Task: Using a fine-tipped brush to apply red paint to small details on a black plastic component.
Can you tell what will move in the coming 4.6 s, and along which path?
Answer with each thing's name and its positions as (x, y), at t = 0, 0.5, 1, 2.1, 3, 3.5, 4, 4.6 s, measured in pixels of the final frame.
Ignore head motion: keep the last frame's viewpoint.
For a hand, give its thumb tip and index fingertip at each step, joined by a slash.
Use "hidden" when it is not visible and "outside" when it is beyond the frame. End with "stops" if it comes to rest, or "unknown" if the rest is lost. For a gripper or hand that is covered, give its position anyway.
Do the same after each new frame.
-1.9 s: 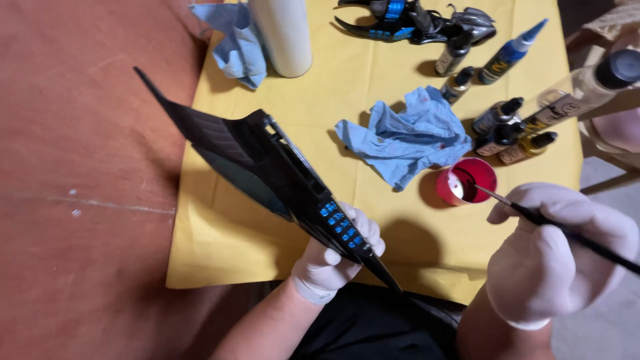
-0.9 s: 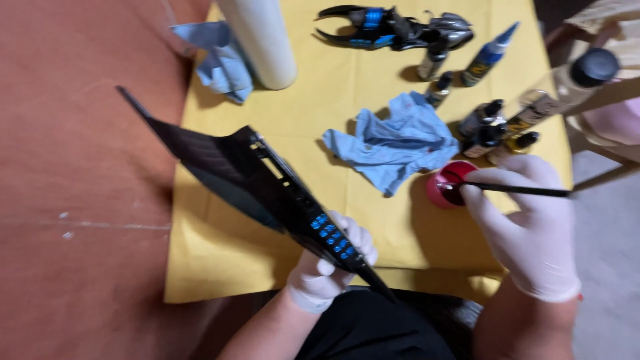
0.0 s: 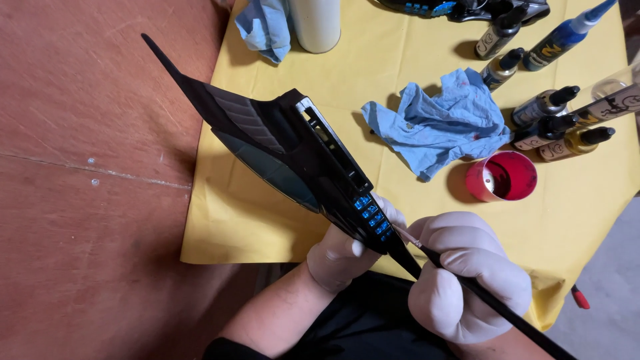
left hand: (362, 250)/(389, 218) (357, 255)/(385, 225) (352, 253)/(379, 223) (353, 254)/(379, 225) (352, 256)/(378, 228) stops
right hand: (441, 274)/(459, 264) (437, 266)/(456, 262) (426, 263)/(441, 259) (421, 262)/(436, 257) stops

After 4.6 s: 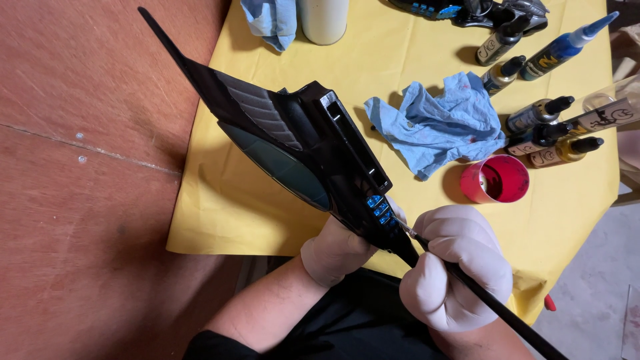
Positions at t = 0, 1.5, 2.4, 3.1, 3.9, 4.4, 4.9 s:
black wing-shaped plastic component with blue details: (303, 150) (302, 150) (303, 150) (296, 152) (299, 137) (299, 147) (296, 147)
black fine-tipped paintbrush: (480, 291) (481, 292) (482, 291) outside (544, 191) (521, 302) (466, 302)
left hand: (353, 249)/(374, 225) (355, 250)/(374, 226) (355, 249)/(374, 227) (371, 251)/(381, 219) (367, 245)/(385, 205) (365, 244)/(381, 202) (363, 241)/(383, 218)
right hand: (423, 254)/(434, 251) (426, 254)/(437, 253) (425, 254)/(435, 255) (587, 212)/(585, 197) (524, 179)/(519, 175) (481, 278)/(501, 272) (436, 275)/(448, 277)

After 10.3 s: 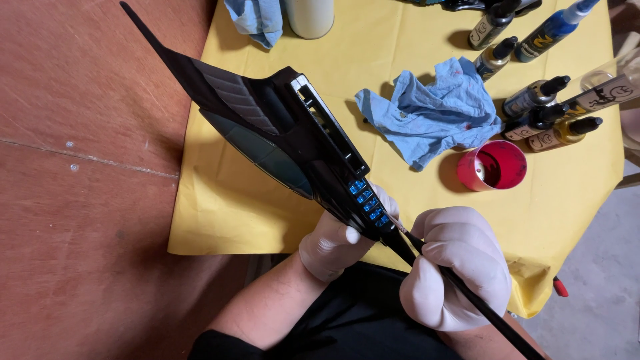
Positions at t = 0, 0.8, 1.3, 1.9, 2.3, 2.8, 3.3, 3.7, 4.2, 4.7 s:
black fine-tipped paintbrush: (464, 290) outside (543, 176) (564, 269) (474, 290) stops
left hand: (356, 234)/(375, 212) (355, 238)/(374, 197) (354, 237)/(374, 198) (354, 234)/(372, 205) stops
right hand: (422, 257)/(430, 251) (589, 200)/(604, 192) (513, 170)/(513, 163) (545, 273)/(549, 245) (448, 275)/(457, 270) (427, 264)/(435, 253) (422, 260)/(428, 252) stops

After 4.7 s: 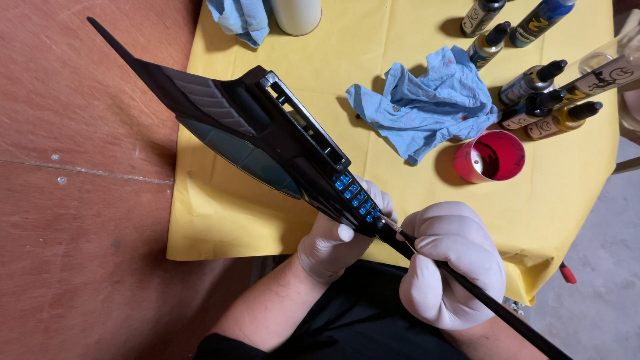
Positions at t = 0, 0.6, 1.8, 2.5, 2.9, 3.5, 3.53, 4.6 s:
black fine-tipped paintbrush: (474, 289) (475, 290) (474, 289) (473, 289) (473, 289) (476, 289) (476, 289) (534, 167)
right hand: (419, 256)/(426, 247) (419, 254)/(425, 247) (422, 257)/(430, 248) (419, 257)/(427, 246) (420, 257)/(428, 246) (420, 256)/(428, 247) (419, 256)/(427, 246) (505, 159)/(501, 157)

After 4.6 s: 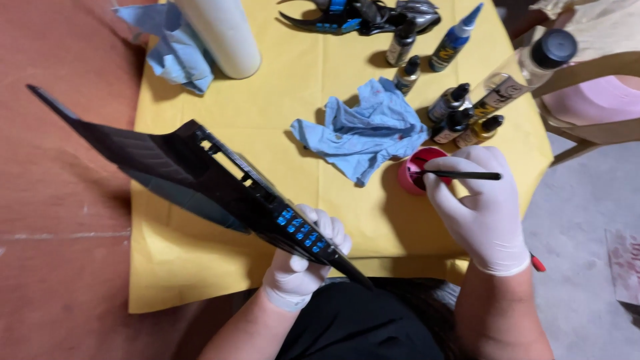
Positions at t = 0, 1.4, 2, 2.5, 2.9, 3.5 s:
black fine-tipped paintbrush: (456, 175) (404, 302) (405, 300) stops
left hand: (302, 263)/(312, 223) (296, 262)/(314, 239) stops
right hand: (432, 171)/(428, 170) (368, 284)/(378, 276) (365, 281)/(376, 272) (366, 276)/(374, 268) (365, 271)/(371, 266) (364, 276)/(373, 267)

